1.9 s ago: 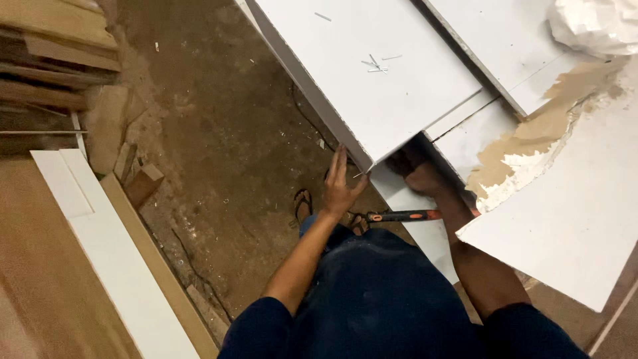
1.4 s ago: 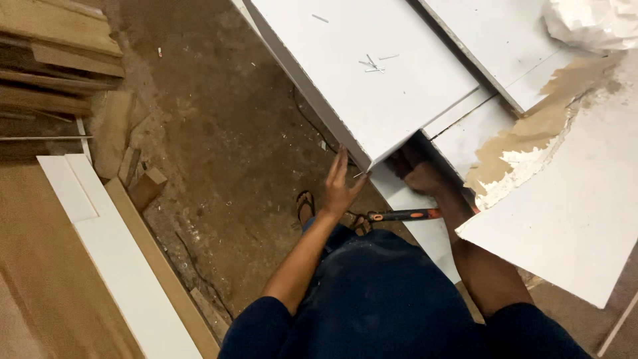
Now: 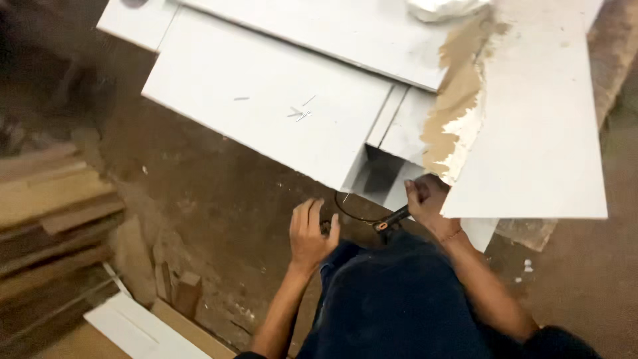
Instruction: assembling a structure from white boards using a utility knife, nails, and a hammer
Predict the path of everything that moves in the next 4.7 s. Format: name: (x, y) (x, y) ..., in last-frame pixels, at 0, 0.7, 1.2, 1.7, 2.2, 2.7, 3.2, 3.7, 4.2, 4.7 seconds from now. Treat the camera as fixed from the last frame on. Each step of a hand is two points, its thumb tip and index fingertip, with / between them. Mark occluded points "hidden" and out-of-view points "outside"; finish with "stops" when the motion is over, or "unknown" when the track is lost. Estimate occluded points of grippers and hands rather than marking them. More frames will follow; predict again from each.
orange-handled hammer: (415, 206) (428, 284) (367, 327) (305, 226) (308, 219) (314, 211) stops
left hand: (337, 216)/(324, 200) (364, 199)/(391, 190) (346, 204)/(362, 187) (341, 207)/(378, 183) (345, 201)/(361, 199) (347, 202)/(364, 200) (355, 214)/(379, 200) (338, 220)/(375, 190) (370, 194)/(391, 168) (362, 199)/(388, 170)
right hand: (408, 181)/(415, 187) (411, 283)/(418, 286) (357, 332)/(363, 325) (303, 218)/(310, 212) (305, 215)/(308, 203) (309, 208)/(312, 195) stops

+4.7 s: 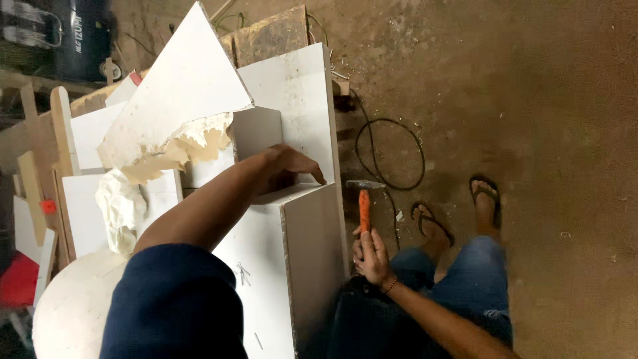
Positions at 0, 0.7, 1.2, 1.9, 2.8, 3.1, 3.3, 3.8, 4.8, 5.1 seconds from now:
orange-handled hammer: (365, 225) (363, 229) (352, 237) (351, 236) (360, 225) (363, 227) (363, 227) (355, 224) (359, 224) (352, 222)
left hand: (326, 182)/(303, 171) (334, 194)/(306, 182) (328, 185)/(296, 178) (326, 198)/(310, 209) (322, 182)/(309, 187) (327, 187)/(312, 194) (322, 188)/(308, 193) (328, 183)/(317, 189) (326, 195)/(308, 188) (327, 194)/(318, 193)
right hand: (367, 231)/(354, 235) (366, 233)/(354, 238) (354, 244)/(345, 252) (352, 243)/(342, 252) (362, 231)/(351, 237) (363, 233)/(351, 238) (364, 232)/(351, 238) (359, 230)/(348, 238) (356, 232)/(347, 240) (353, 231)/(343, 236)

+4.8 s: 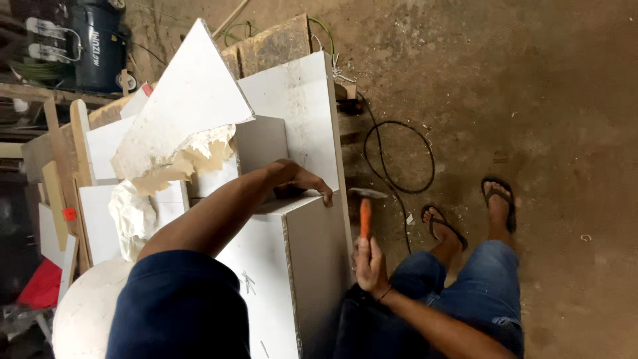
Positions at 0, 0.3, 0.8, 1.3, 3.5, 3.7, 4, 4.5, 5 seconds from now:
orange-handled hammer: (365, 232) (359, 230) (354, 231) (431, 211) hidden outside (413, 58) (436, 44) (451, 129)
small steel nail: hidden hidden hidden hidden hidden hidden hidden (284, 348) (455, 174)
left hand: (331, 204)/(314, 196) (331, 204)/(323, 202) (329, 202)/(329, 209) (333, 186)/(316, 183) outside (278, 349)/(265, 352) (278, 328)/(282, 333) (295, 335)/(293, 341) (473, 172)/(476, 179)
right hand: (362, 241)/(354, 248) (359, 239)/(350, 244) (355, 239)/(352, 251) (428, 218)/(418, 229) unknown

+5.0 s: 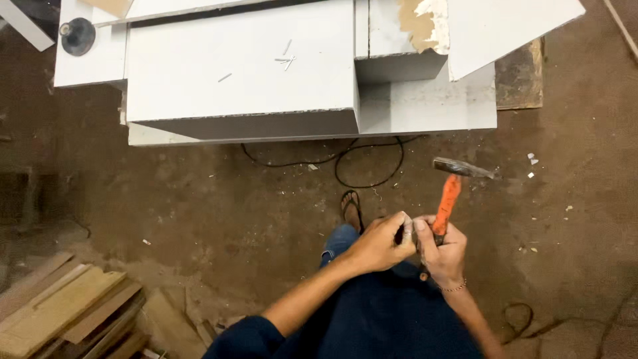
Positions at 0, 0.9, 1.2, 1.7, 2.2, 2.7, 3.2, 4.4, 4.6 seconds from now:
orange-handled hammer: (442, 219) (466, 205) (440, 185) (337, 168) (326, 187) (317, 182) (312, 172) (315, 156) (315, 151)
small steel nail: (410, 221) (438, 213) (417, 182) (306, 144) (303, 163) hidden hidden (359, 129) (358, 130)
left hand: (412, 233)/(405, 234) (441, 216)/(440, 214) (415, 179)/(413, 175) (286, 139)/(293, 130) (303, 161)/(304, 160) (363, 121)/(361, 128) (358, 117)/(361, 123) stops
right hand: (419, 220)/(416, 218) (445, 203)/(438, 212) (421, 183)/(412, 191) (324, 157)/(309, 157) (320, 171)/(309, 168) (312, 172)/(306, 163) (308, 165)/(302, 154) (311, 158)/(297, 140) (313, 156)/(297, 138)

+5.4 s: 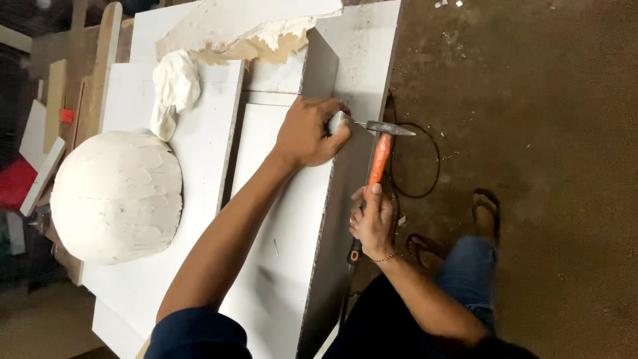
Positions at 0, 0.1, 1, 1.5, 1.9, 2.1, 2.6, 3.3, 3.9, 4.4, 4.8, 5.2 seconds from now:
orange-handled hammer: (375, 179) (385, 181) (378, 178) (367, 176) (405, 181) (496, 209) (576, 239) (548, 230) (530, 212) (387, 211) (358, 209) (342, 216)
small steel nail: (263, 174) (263, 174) (263, 174) (263, 174) (263, 174) (263, 174) (263, 174) (264, 173) (276, 199) (292, 231) (317, 233) (324, 247)
left hand: (347, 128)/(347, 118) (346, 128)/(347, 119) (346, 128)/(343, 124) (347, 127)/(344, 124) (326, 112)/(323, 97) (259, 149)/(259, 136) (251, 225)/(252, 215) (254, 176)/(262, 169) (258, 177)/(257, 176) (285, 237)/(298, 238) (298, 254)/(307, 252) (312, 256)/(322, 258)
right hand: (381, 185)/(355, 198) (384, 185)/(358, 198) (374, 183)/(354, 204) (372, 177)/(357, 201) (408, 184)/(394, 203) (498, 213)/(481, 231) (582, 241)/(552, 262) (549, 234)/(527, 256) (536, 220)/(510, 246) (365, 234)/(361, 224) (333, 234)/(336, 230) (333, 240)/(335, 248)

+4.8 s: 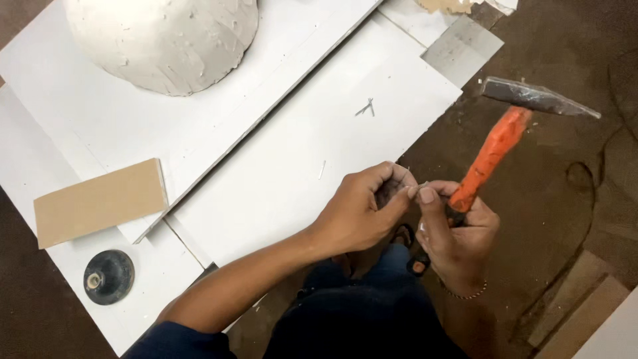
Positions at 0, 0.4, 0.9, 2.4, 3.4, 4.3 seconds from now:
orange-handled hammer: (471, 186) (435, 185) (491, 182) (460, 204) (435, 185) (427, 181)
small steel nail: (421, 185) (407, 201) (467, 190) hidden hidden hidden
small steel nail: (363, 110) (363, 110) (376, 112) hidden (435, 139) (434, 141)
left hand: (410, 194)/(410, 197) (399, 203)/(398, 209) (387, 139)/(397, 126) (459, 132)/(460, 125) (444, 134)/(443, 131) (440, 135)/(439, 133)
right hand: (427, 195)/(422, 193) (413, 200)/(405, 208) (466, 188)/(461, 196) (451, 194)/(445, 193) (439, 190)/(412, 187) (432, 187)/(406, 180)

